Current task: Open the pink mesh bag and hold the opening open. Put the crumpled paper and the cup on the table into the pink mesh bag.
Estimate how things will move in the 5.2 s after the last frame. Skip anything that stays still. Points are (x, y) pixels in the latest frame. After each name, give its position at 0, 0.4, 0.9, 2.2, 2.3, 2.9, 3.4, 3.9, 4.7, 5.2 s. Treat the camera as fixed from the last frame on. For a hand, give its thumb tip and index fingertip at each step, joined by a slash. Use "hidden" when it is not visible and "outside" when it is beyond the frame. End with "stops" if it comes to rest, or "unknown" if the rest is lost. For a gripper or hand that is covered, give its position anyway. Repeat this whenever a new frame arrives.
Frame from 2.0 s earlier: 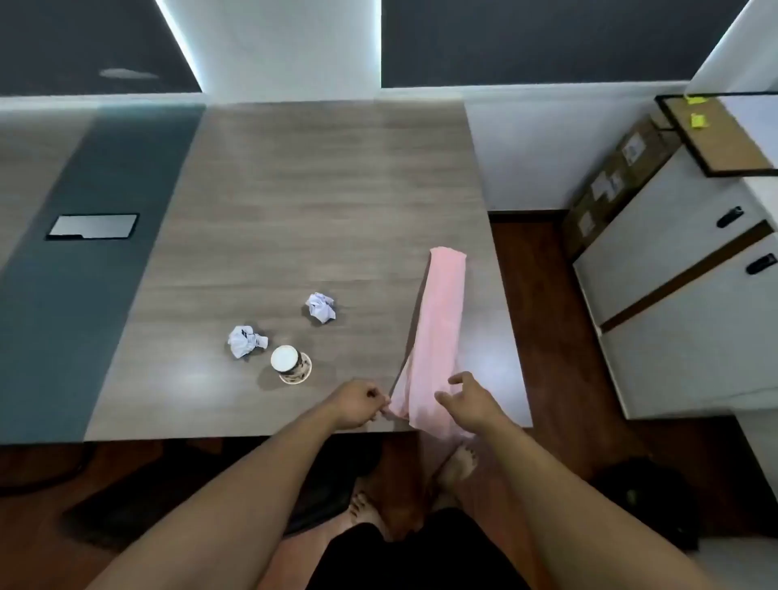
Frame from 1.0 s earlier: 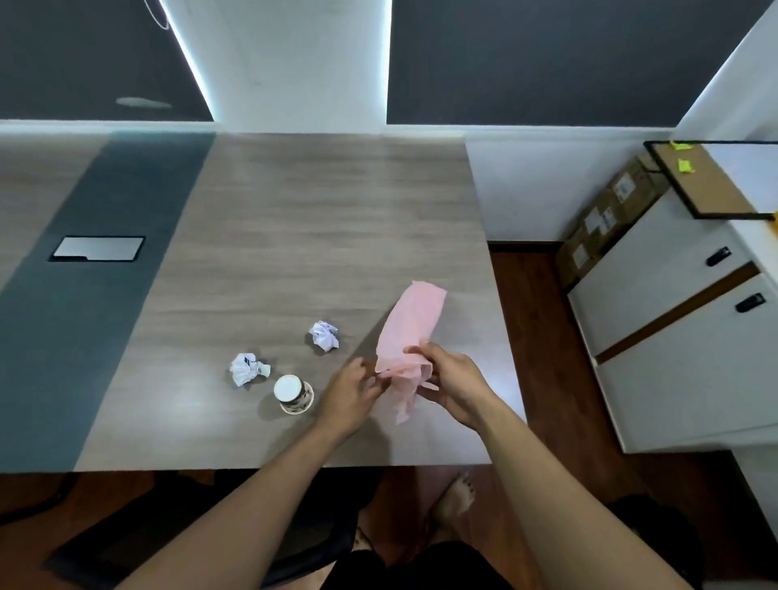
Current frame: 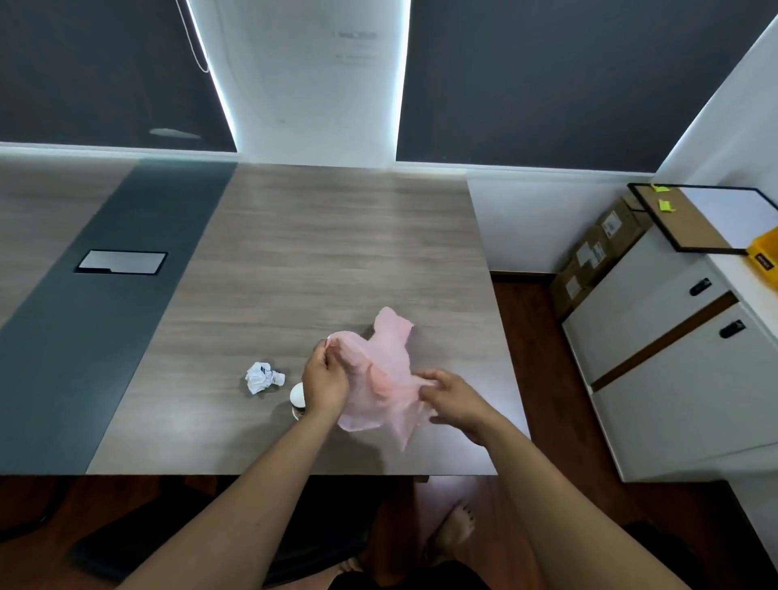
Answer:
pink mesh bag: (378, 380) (381, 384) (401, 384) (391, 379) (382, 380) (383, 396) (382, 399) (364, 369) (351, 389) (349, 387)
patterned paper cup: (298, 399) (298, 399) (298, 399) (298, 399) (298, 399) (310, 401) (352, 377) (375, 389) (364, 395) (364, 393)
crumpled white paper ball: (263, 377) (263, 377) (263, 377) (263, 377) (263, 377) (263, 377) (263, 377) (263, 377) (265, 368) (282, 372)
left hand: (330, 344)/(343, 347) (367, 336)/(363, 354) (387, 331)/(363, 359) (325, 392)/(330, 413) (307, 395)/(312, 410) (311, 411)/(317, 392) (336, 371)/(340, 359) (385, 384)/(365, 385) (279, 372)/(271, 357) (283, 381)/(278, 380)
right hand: (418, 390)/(413, 377) (379, 402)/(390, 374) (443, 350)/(434, 346) (454, 316)/(439, 327) (442, 325)/(435, 333) (439, 340)/(422, 349) (411, 328)/(405, 349) (406, 320)/(387, 338) (399, 337)/(389, 351) (393, 338)/(386, 351)

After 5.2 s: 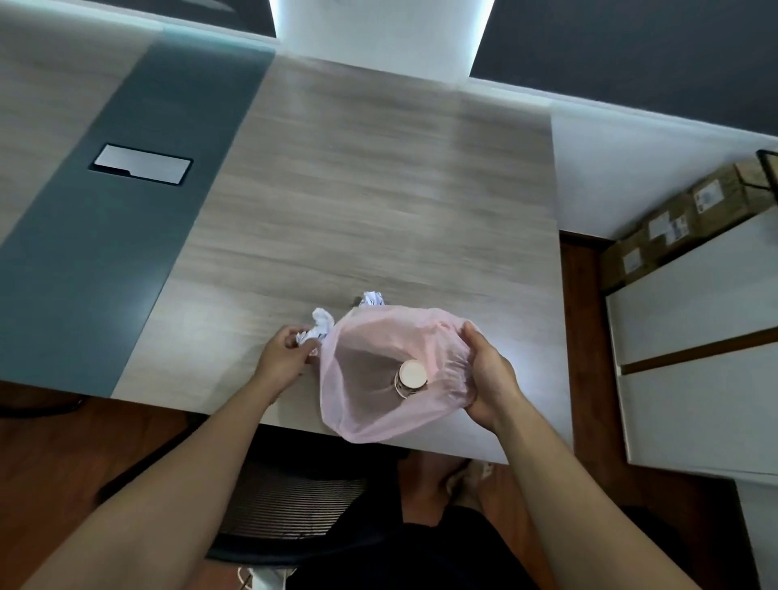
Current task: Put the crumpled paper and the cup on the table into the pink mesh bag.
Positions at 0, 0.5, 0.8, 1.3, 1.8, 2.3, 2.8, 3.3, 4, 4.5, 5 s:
pink mesh bag: (395, 369) (396, 359) (406, 367) (426, 357) (423, 356) (416, 353) (420, 344) (415, 354) (265, 335) (129, 275) (46, 201)
patterned paper cup: (411, 378) (410, 375) (416, 377) (438, 367) (440, 365) (435, 366) (421, 372) (406, 379) (250, 364) (101, 306) (34, 229)
crumpled white paper ball: (316, 327) (384, 371) (385, 376) (412, 361) (415, 359) (406, 367) (395, 377) (384, 387) (208, 382) (86, 323) hidden
crumpled white paper ball: (372, 299) (372, 299) (372, 299) (374, 297) (363, 298) (399, 362) (416, 347) (410, 356) (255, 341) (121, 271) (55, 204)
left hand: (318, 342)/(312, 339) (380, 371)/(378, 362) (392, 354)/(382, 363) (382, 304)/(375, 289) (370, 306)/(370, 295) (404, 342)/(411, 343) (352, 312)/(351, 310) (344, 334)/(351, 345) (89, 288)/(165, 289) outside/(20, 214) outside
right hand: (459, 325)/(445, 337) (463, 326)/(446, 333) (476, 330)/(458, 336) (506, 319)/(482, 326) (497, 316)/(476, 326) (487, 312)/(461, 322) (485, 291)/(454, 305) (492, 308)/(455, 326) (384, 280)/(361, 298) (214, 232)/(187, 239) (124, 152)/(105, 158)

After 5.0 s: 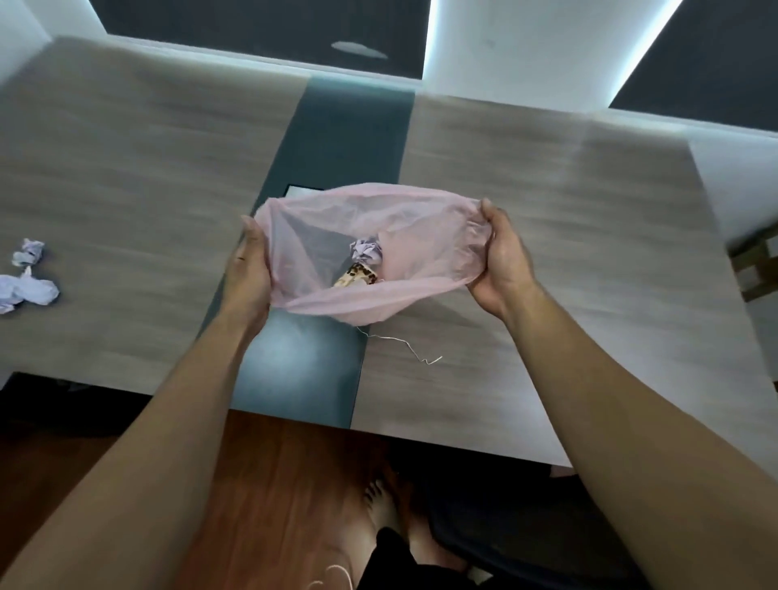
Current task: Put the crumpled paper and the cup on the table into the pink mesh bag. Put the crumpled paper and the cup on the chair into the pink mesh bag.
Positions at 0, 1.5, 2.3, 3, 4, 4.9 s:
pink mesh bag: (371, 251) (360, 355) (360, 355) (360, 355) (360, 355) (382, 360)
patterned paper cup: (357, 276) (361, 357) (361, 357) (361, 357) (361, 357) hidden
crumpled white paper ball: (366, 252) (393, 354) (393, 354) (393, 354) (393, 354) hidden
black mesh office chair: (523, 517) (516, 503) (509, 496) (508, 542) (500, 584) outside
patterned paper cup: hidden hidden (513, 450) (521, 502) (523, 563) hidden
crumpled white paper ball: hidden hidden hidden (489, 486) (491, 545) hidden
crumpled white paper ball: hidden hidden (506, 488) (515, 579) outside hidden
left hand: (252, 218)/(290, 229) (519, 589)/(501, 529) (485, 571)/(495, 532) outside outside (334, 372)/(327, 316)
right hand: (479, 208)/(453, 213) (577, 556)/(553, 536) outside/(553, 550) outside outside (414, 408)/(436, 411)

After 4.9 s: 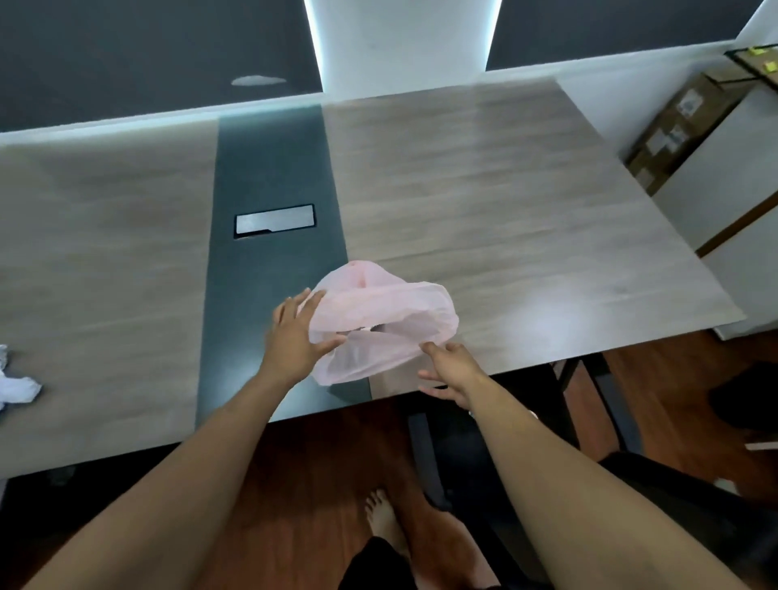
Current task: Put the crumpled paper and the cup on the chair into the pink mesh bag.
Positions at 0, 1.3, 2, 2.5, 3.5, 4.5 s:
pink mesh bag: (379, 322) (534, 405) (511, 457) (467, 459) (451, 464) (471, 458)
patterned paper cup: hidden (516, 425) (503, 478) (480, 461) (469, 467) (473, 466)
crumpled white paper ball: hidden (535, 400) (520, 456) (481, 440) hidden hidden
patterned paper cup: hidden hidden hidden (526, 419) (526, 419) (532, 391)
left hand: (344, 337)/(321, 295) (471, 376)/(482, 396) (441, 446)/(448, 465) (419, 469)/(412, 475) (414, 413)/(410, 429) (438, 406)/(431, 424)
right hand: (421, 342)/(440, 345) (625, 377)/(611, 384) (588, 411)/(573, 420) (523, 425)/(516, 432) (487, 433)/(493, 443) (553, 383)/(541, 392)

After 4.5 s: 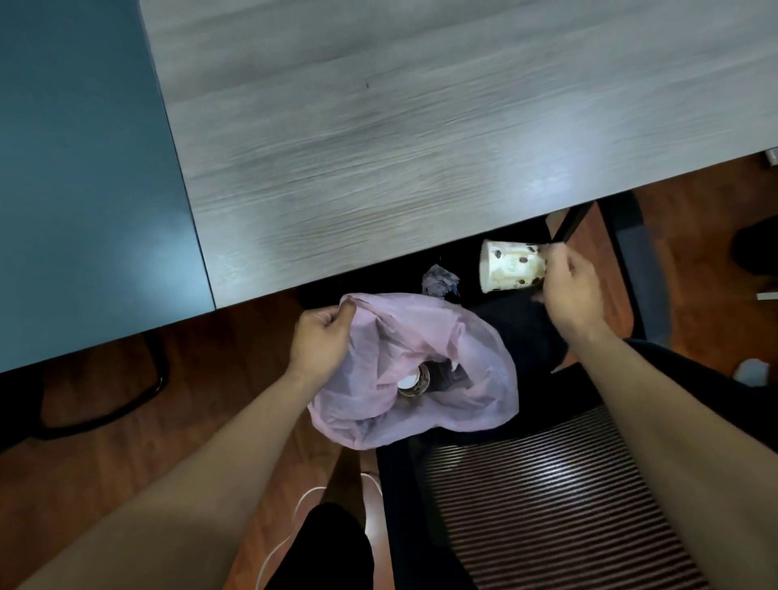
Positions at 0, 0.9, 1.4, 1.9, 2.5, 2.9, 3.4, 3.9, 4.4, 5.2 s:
pink mesh bag: (411, 370) (398, 365) (411, 372) (417, 372) (401, 359) (416, 360) (411, 366) (411, 368) (417, 376) (329, 211)
patterned paper cup: (413, 381) (418, 385) (418, 387) (417, 387) (422, 383) (425, 381) (425, 380) hidden hidden (181, 281)
patterned paper cup: (512, 266) (394, 368) (396, 368) (394, 367) (374, 368) (403, 371) (403, 370) (415, 378) (370, 364) outside
crumpled white paper ball: (440, 281) (440, 281) (439, 283) (439, 285) (396, 370) (376, 356) (377, 355) (380, 373) (349, 375) (122, 389)
crumpled white paper ball: (469, 321) (469, 321) (469, 321) (469, 321) (469, 321) (469, 323) (469, 325) (517, 313) (419, 377) (309, 337)
left hand: (352, 302)/(336, 335) (353, 305)/(343, 340) (351, 318)/(371, 314) (354, 314)/(372, 313) (347, 305)/(333, 331) (349, 304)/(331, 330) (350, 305)/(328, 330) (363, 313)/(344, 346) (418, 329)/(379, 387) unknown
right hand: (552, 250)/(528, 265) (409, 313)/(426, 321) (440, 294)/(450, 273) (451, 285)/(452, 280) (402, 360)/(399, 351) (473, 276)/(466, 287) (462, 335)/(463, 321) (520, 315)/(533, 321) (436, 385)/(448, 377) (529, 109)/(482, 213)

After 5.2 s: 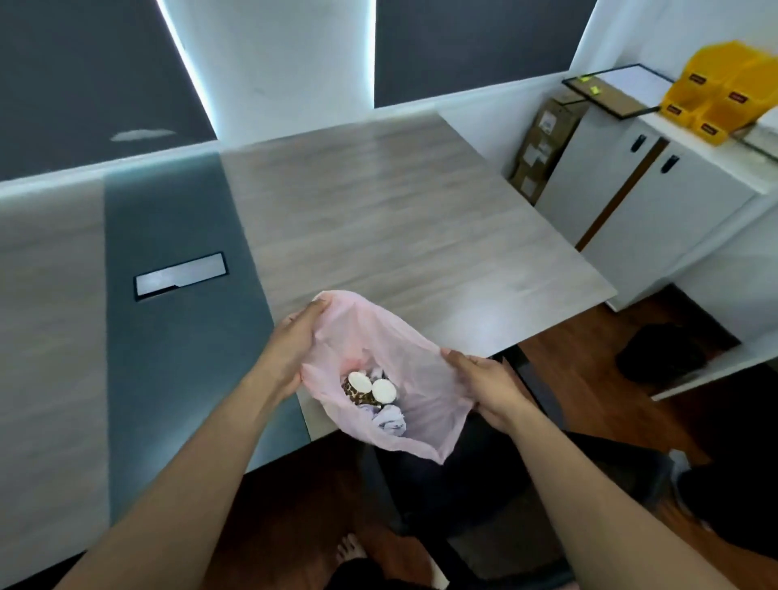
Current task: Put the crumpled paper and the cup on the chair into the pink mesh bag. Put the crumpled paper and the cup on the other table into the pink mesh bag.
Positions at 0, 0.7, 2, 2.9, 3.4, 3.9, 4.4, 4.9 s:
pink mesh bag: (387, 376) (321, 336) (322, 363) (322, 363) (322, 363) (322, 363) (298, 359) (153, 430)
patterned paper cup: (383, 392) (346, 317) hidden hidden hidden hidden hidden hidden
black mesh office chair: (504, 480) (504, 480) (490, 469) (463, 422) (460, 404) (473, 403) (473, 403) hidden
patterned paper cup: (357, 387) (317, 328) hidden hidden hidden hidden hidden hidden
crumpled white paper ball: (374, 416) (331, 354) hidden hidden hidden hidden hidden hidden
crumpled white paper ball: (390, 421) (350, 349) (357, 372) (357, 372) (357, 372) (357, 372) hidden hidden
left hand: (329, 297)/(344, 310) (249, 327)/(238, 295) (536, 555)/(524, 573) (468, 436)/(460, 452) (457, 412)/(446, 423) (299, 417)/(281, 365) (205, 380)/(217, 382) outside/(35, 459)
right hand: (442, 350)/(439, 370) (393, 301)/(395, 307) (575, 534)/(567, 534) (501, 422)/(502, 422) (483, 399)/(489, 402) (392, 385)/(410, 373) (360, 322)/(351, 311) (146, 309)/(144, 334)

